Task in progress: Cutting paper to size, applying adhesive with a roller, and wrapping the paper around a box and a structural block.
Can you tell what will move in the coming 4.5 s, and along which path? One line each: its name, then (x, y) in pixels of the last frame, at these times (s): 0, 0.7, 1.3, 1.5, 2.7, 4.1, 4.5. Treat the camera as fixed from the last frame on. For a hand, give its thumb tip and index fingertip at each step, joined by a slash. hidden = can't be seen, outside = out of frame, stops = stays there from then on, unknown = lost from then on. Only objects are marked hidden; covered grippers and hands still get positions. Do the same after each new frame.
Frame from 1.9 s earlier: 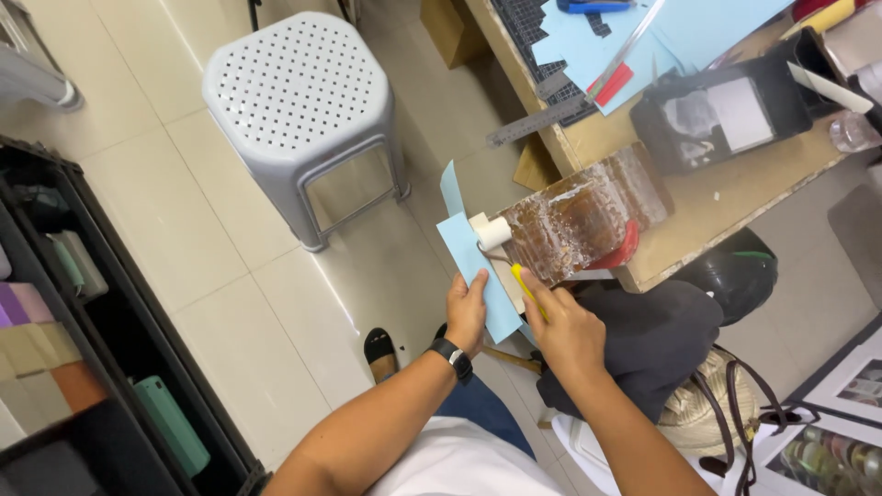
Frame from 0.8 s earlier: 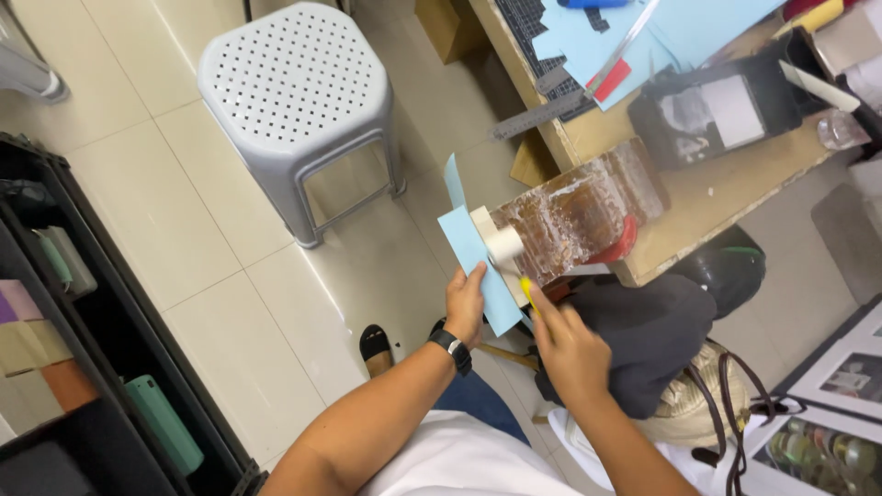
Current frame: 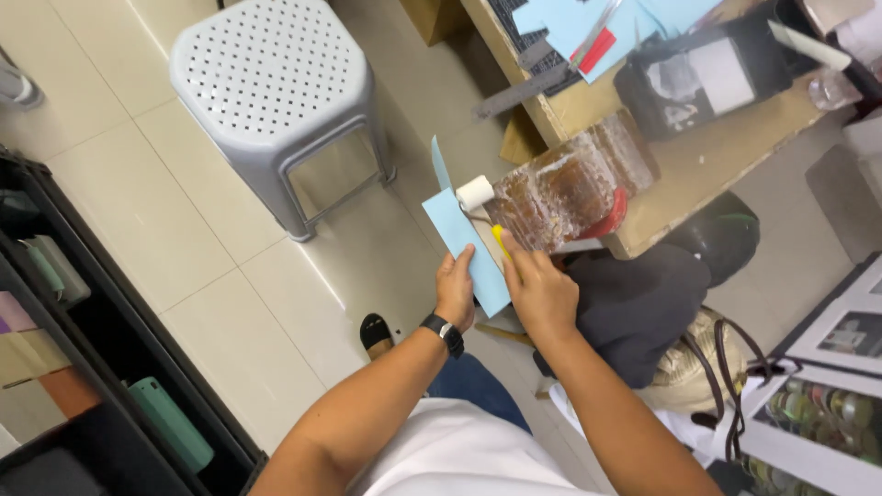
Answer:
small paint roller with yellow handle: (496, 230) (549, 313) (557, 314) (667, 215) (721, 120) stops
cardboard box with light blue paper wrap: (470, 249) (471, 252) (472, 250) (472, 248) (483, 237) (508, 241) (509, 238)
red plastic squeegee: (594, 50) (594, 50) (594, 50) (594, 50) (598, 27) (474, 263) (481, 262)
left hand: (469, 246)/(474, 240) (468, 247)/(471, 240) (468, 246)/(471, 237) (471, 248)/(473, 237) (499, 242)/(472, 234) (505, 245)/(517, 232) (504, 241)/(515, 228)
right hand: (508, 258)/(507, 233) (564, 349)/(563, 319) (573, 347)/(574, 318) (667, 254)/(684, 227) (572, 27)/(612, 21) (494, 236)/(472, 246) (517, 244)/(478, 241)

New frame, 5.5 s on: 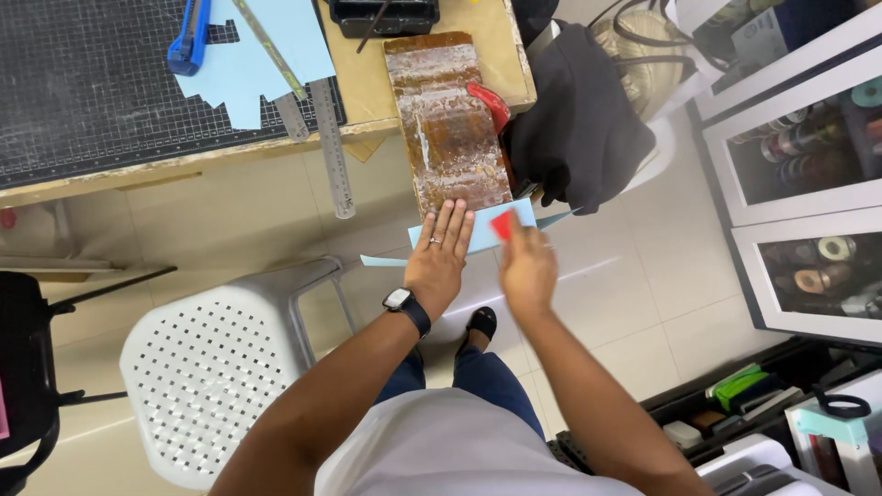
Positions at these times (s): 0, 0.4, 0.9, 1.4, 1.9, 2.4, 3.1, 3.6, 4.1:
red plastic squeegee: (507, 227) (547, 218) (481, 243) (523, 227) (437, 246) (502, 228) (500, 230) (488, 228) (422, 245)
left hand: (462, 262)/(470, 214) (458, 257)/(466, 213) (458, 256)/(466, 213) (443, 271)/(400, 196) (442, 266)/(394, 203) stops
right hand: (508, 243)/(512, 212) (547, 233)/(558, 199) (481, 255)/(492, 222) (522, 245)/(535, 210) (443, 262)/(446, 228) (506, 246)/(510, 217) (502, 246)/(508, 217) (501, 242)/(489, 217) (442, 252)/(422, 242)

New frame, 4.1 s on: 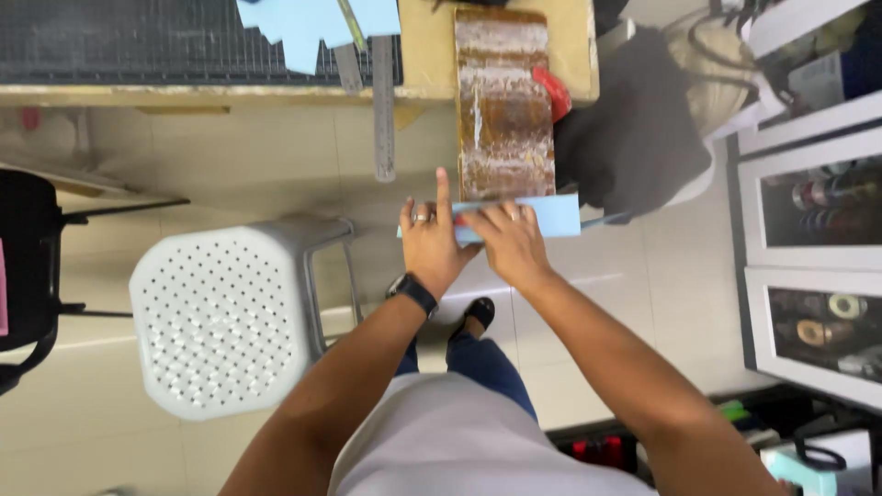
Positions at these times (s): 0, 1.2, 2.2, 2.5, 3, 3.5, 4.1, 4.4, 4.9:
red plastic squeegee: (464, 220) (482, 232) (465, 226) (534, 220) (492, 229) (570, 217) (567, 248) (577, 227) (555, 229)
left hand: (478, 248)/(438, 175) (478, 253)/(455, 241) (474, 251)/(457, 238) (477, 250)/(458, 238) (476, 250)/(451, 231) (481, 244)/(489, 231) (474, 246)/(489, 228) (516, 245)/(527, 237) (519, 243)/(528, 232)
right hand: (481, 232)/(463, 218) (498, 234)/(482, 225) (484, 231)/(464, 220) (540, 236)/(542, 211) (499, 247)/(497, 216) (570, 234)/(581, 204) (556, 241)/(564, 224) (579, 237)/(580, 219) (562, 238)/(552, 222)

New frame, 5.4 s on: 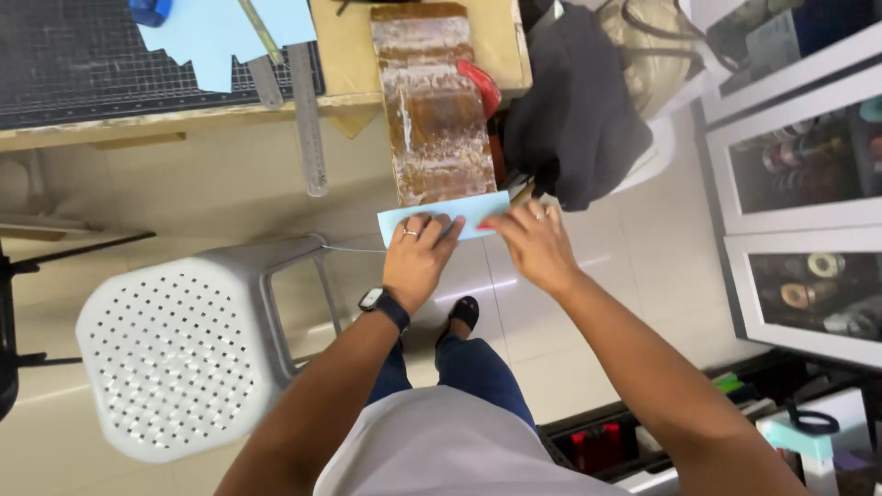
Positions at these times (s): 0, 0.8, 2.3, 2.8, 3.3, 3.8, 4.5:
red plastic squeegee: (487, 226) (484, 215) (489, 213) (487, 208) (457, 212) (437, 204) (430, 216)
left hand: (453, 241)/(460, 223) (435, 239)/(413, 191) (434, 240)/(445, 225) (439, 241)/(440, 225) (437, 241)/(424, 224) (423, 245)/(411, 231) (421, 251)/(354, 195)
right hand: (500, 230)/(486, 223) (485, 234)/(497, 199) (502, 221)/(492, 211) (498, 212)/(491, 207) (466, 215)/(462, 208) (442, 213)/(437, 199) (443, 222)/(442, 215)

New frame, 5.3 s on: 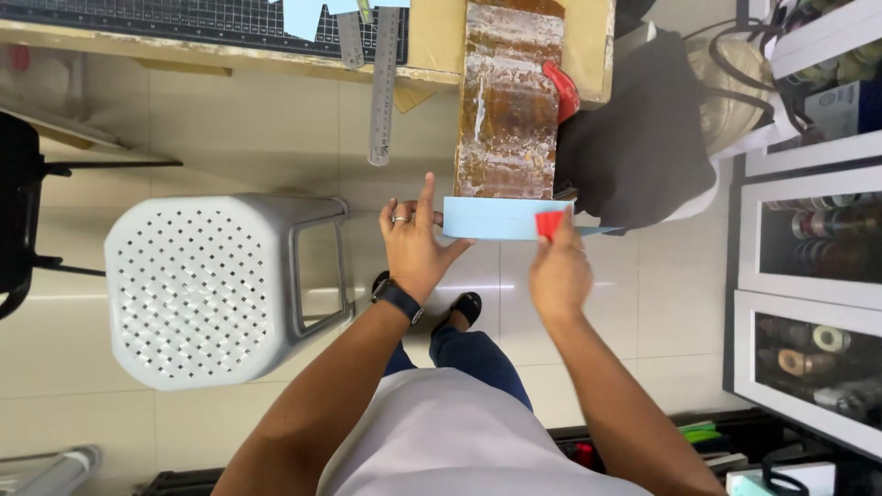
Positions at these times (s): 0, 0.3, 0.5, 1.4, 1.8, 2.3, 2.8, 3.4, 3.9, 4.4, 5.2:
red plastic squeegee: (550, 225) (513, 217) (473, 220) (548, 223) (556, 227) (463, 216) (523, 223) (461, 218) (524, 219) (581, 218) (546, 221)
left hand: (471, 244)/(427, 178) (468, 240)/(433, 172) (463, 245)/(440, 173) (469, 237)/(445, 163) (470, 235)/(447, 161) (465, 227)/(450, 164) (468, 237)/(450, 163) (463, 231)/(452, 164) (463, 237)/(447, 166) (459, 236)/(440, 166) (525, 234)/(526, 222)
right hand: (544, 245)/(568, 210) (516, 240)/(530, 207) (476, 238)/(483, 212) (540, 242)/(566, 217) (544, 241)/(574, 221) (462, 239)/(475, 207) (521, 242)/(538, 220) (459, 240)/(471, 213) (530, 240)/(542, 223) (580, 236)/(593, 219) (562, 226)/(553, 216)

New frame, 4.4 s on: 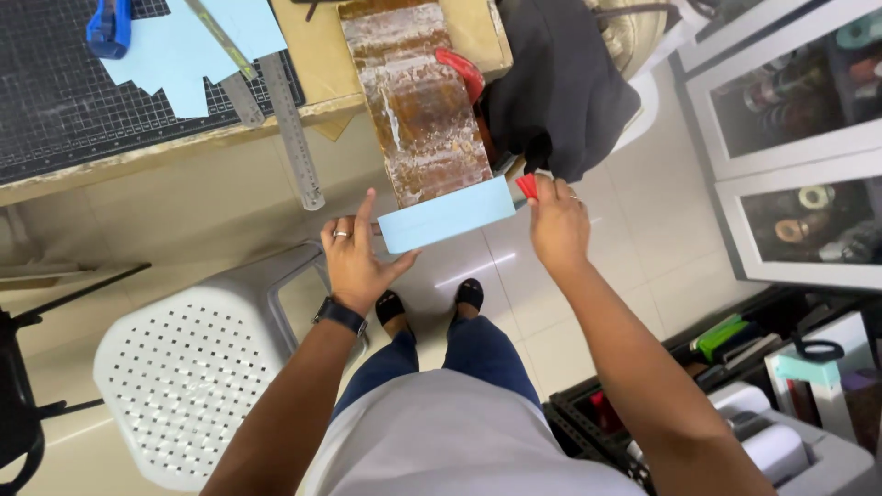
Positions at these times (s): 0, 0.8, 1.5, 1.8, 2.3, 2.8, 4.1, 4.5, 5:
cardboard box with light blue paper wrap: (446, 215) (452, 213) (461, 220) (461, 217) (462, 220) (461, 216) (463, 218) (479, 221) (462, 217)
red plastic squeegee: (528, 186) (490, 205) (490, 225) (485, 228) (443, 196) (443, 134) stops
left hand: (416, 250)/(370, 193) (477, 224)/(473, 213) (476, 232)/(469, 214) (475, 232)/(464, 214) (472, 235)/(440, 208) (464, 232)/(455, 218) (468, 237)/(452, 235) (488, 199)/(462, 209) (474, 190)/(462, 204)
right hand: (532, 204)/(538, 183) (509, 203)/(497, 197) (514, 223)/(502, 219) (509, 223)/(497, 222) (465, 194)/(455, 193) (519, 285)/(511, 281) (479, 236)/(458, 220) outside outside

